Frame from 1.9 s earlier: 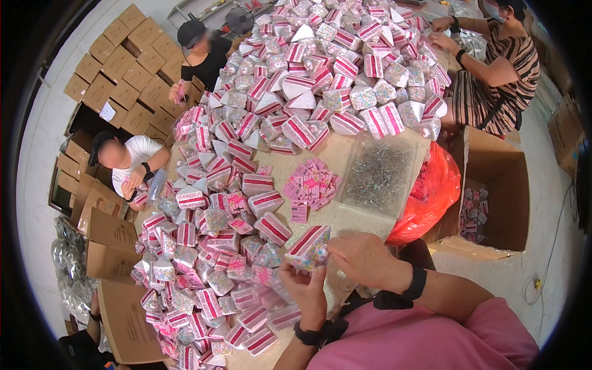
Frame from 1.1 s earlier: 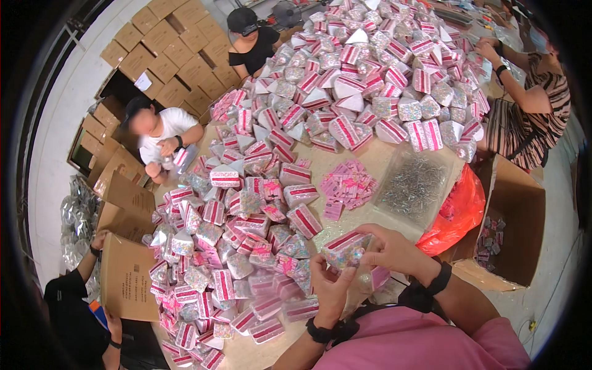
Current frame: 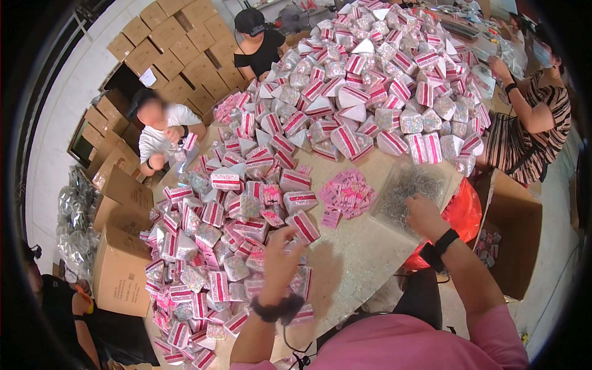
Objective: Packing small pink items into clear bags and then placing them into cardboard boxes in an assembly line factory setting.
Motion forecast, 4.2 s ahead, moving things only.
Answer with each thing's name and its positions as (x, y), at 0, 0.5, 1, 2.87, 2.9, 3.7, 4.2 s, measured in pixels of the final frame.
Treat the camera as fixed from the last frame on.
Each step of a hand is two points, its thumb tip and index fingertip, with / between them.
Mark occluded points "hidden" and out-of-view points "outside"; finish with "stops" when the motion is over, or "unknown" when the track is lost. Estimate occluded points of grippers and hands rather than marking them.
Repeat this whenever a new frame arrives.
small pink paper tag: (330, 218) (328, 220) (325, 221) (370, 290) (371, 291) hidden hidden
left hand: (300, 244)/(293, 230) (338, 219)/(327, 207) (322, 211)/(322, 211) (360, 268)/(358, 259) (362, 270)/(360, 257) (347, 276)/(344, 273) (352, 265)/(350, 275)
right hand: (412, 213)/(411, 207) (413, 198)/(416, 197) (411, 195)/(413, 196) (359, 265)/(358, 269) (358, 268)/(358, 271) (357, 274)/(357, 275) (362, 277)/(359, 270)

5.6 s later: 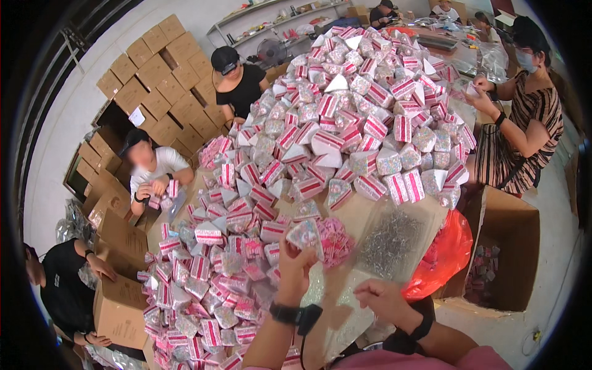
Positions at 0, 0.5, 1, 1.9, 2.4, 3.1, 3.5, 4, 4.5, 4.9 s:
pink-striped cake slice toy: (304, 237) (306, 297) (305, 304) (311, 300) (315, 302) (314, 299) (311, 301) (314, 303) (259, 298) hidden
left hand: (311, 250)/(298, 230) (325, 309)/(294, 280) (328, 310)/(295, 283) (336, 304)/(294, 289) (334, 309)/(292, 293) (328, 305)/(290, 288) (331, 306)/(290, 290) (333, 309)/(294, 290) (269, 301)/(255, 287) (216, 291)/(204, 278)
right hand: (359, 296)/(355, 295) (339, 309)/(333, 303) (338, 312)/(335, 309) (345, 303)/(345, 301) (344, 306)/(347, 300) (342, 300)/(342, 293) (342, 300)/(340, 297) (335, 306)/(336, 291) (332, 304)/(331, 296) (389, 258)/(386, 254)

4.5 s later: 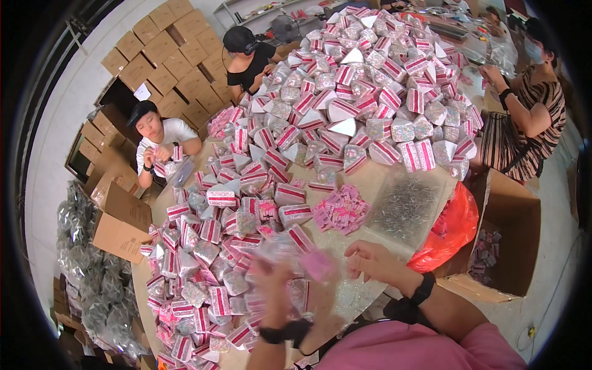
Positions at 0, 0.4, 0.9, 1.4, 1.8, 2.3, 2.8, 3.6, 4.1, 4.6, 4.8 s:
small pink paper tag: hidden hidden hidden hidden hidden (318, 202) (349, 261) (360, 260) (376, 279) (367, 295) (370, 296)
left hand: (284, 261)/(269, 248) (229, 251)/(216, 238) (323, 187)/(314, 175) (321, 179)/(306, 175) (322, 194)/(318, 196) (308, 194)/(307, 195) (335, 261)/(337, 262) (357, 278)/(359, 275) (356, 281)/(357, 278) (356, 275)/(350, 279) (357, 281)/(353, 271)
right hand: (350, 262)/(348, 256) (402, 222)/(399, 218) (399, 218)/(397, 214) (403, 214)/(404, 213) (402, 210)/(401, 211) (399, 210)/(400, 209) (386, 233)/(385, 231) (369, 263)/(369, 262) (369, 260)/(366, 260) (360, 269)/(355, 272) (357, 275)/(352, 280)

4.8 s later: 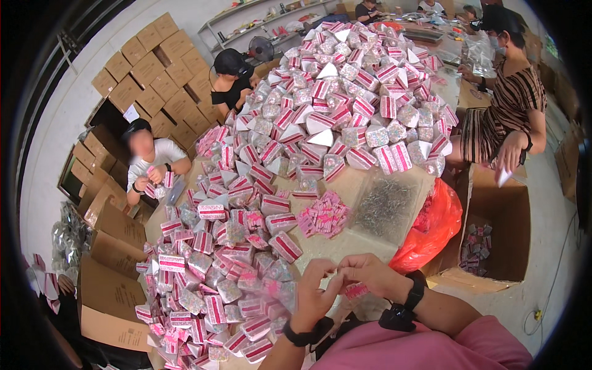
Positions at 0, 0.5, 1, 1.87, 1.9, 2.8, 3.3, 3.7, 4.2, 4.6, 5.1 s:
pink-striped cake slice toy: (305, 188) (305, 188) (305, 188) (305, 188) (305, 188) (302, 195) (281, 231) (303, 270) (314, 259) (311, 259) (310, 262)
left hand: (341, 275)/(336, 266) (339, 289)/(337, 277) (333, 279)/(332, 282) (310, 219)/(305, 218) (307, 210)/(301, 207) (310, 203)/(299, 195) (249, 233)/(272, 219) (276, 268)/(308, 256) (314, 274)/(310, 254) (319, 276)/(311, 256) (324, 277)/(308, 259)
right hand: (341, 270)/(337, 276) (342, 277)/(342, 285) (341, 282)/(342, 276) (350, 274)/(350, 272) (350, 275)/(350, 273) (352, 266)/(353, 265) (344, 272)/(344, 270) (345, 275)/(341, 270) (340, 276)/(336, 269) (341, 276)/(338, 269) (341, 278)/(339, 273)

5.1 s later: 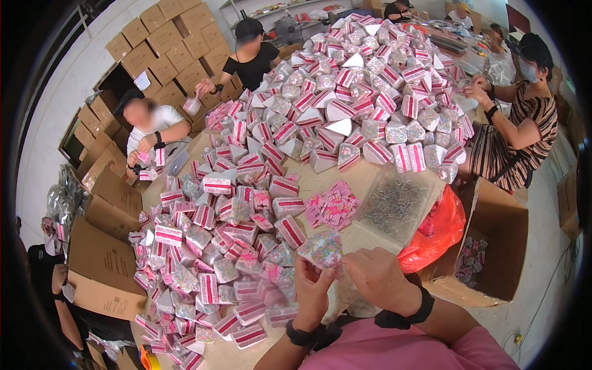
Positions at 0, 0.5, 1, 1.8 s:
left hand: (334, 266)/(316, 246) (335, 270)/(313, 249) (335, 270)/(314, 250) (345, 268)/(305, 247)

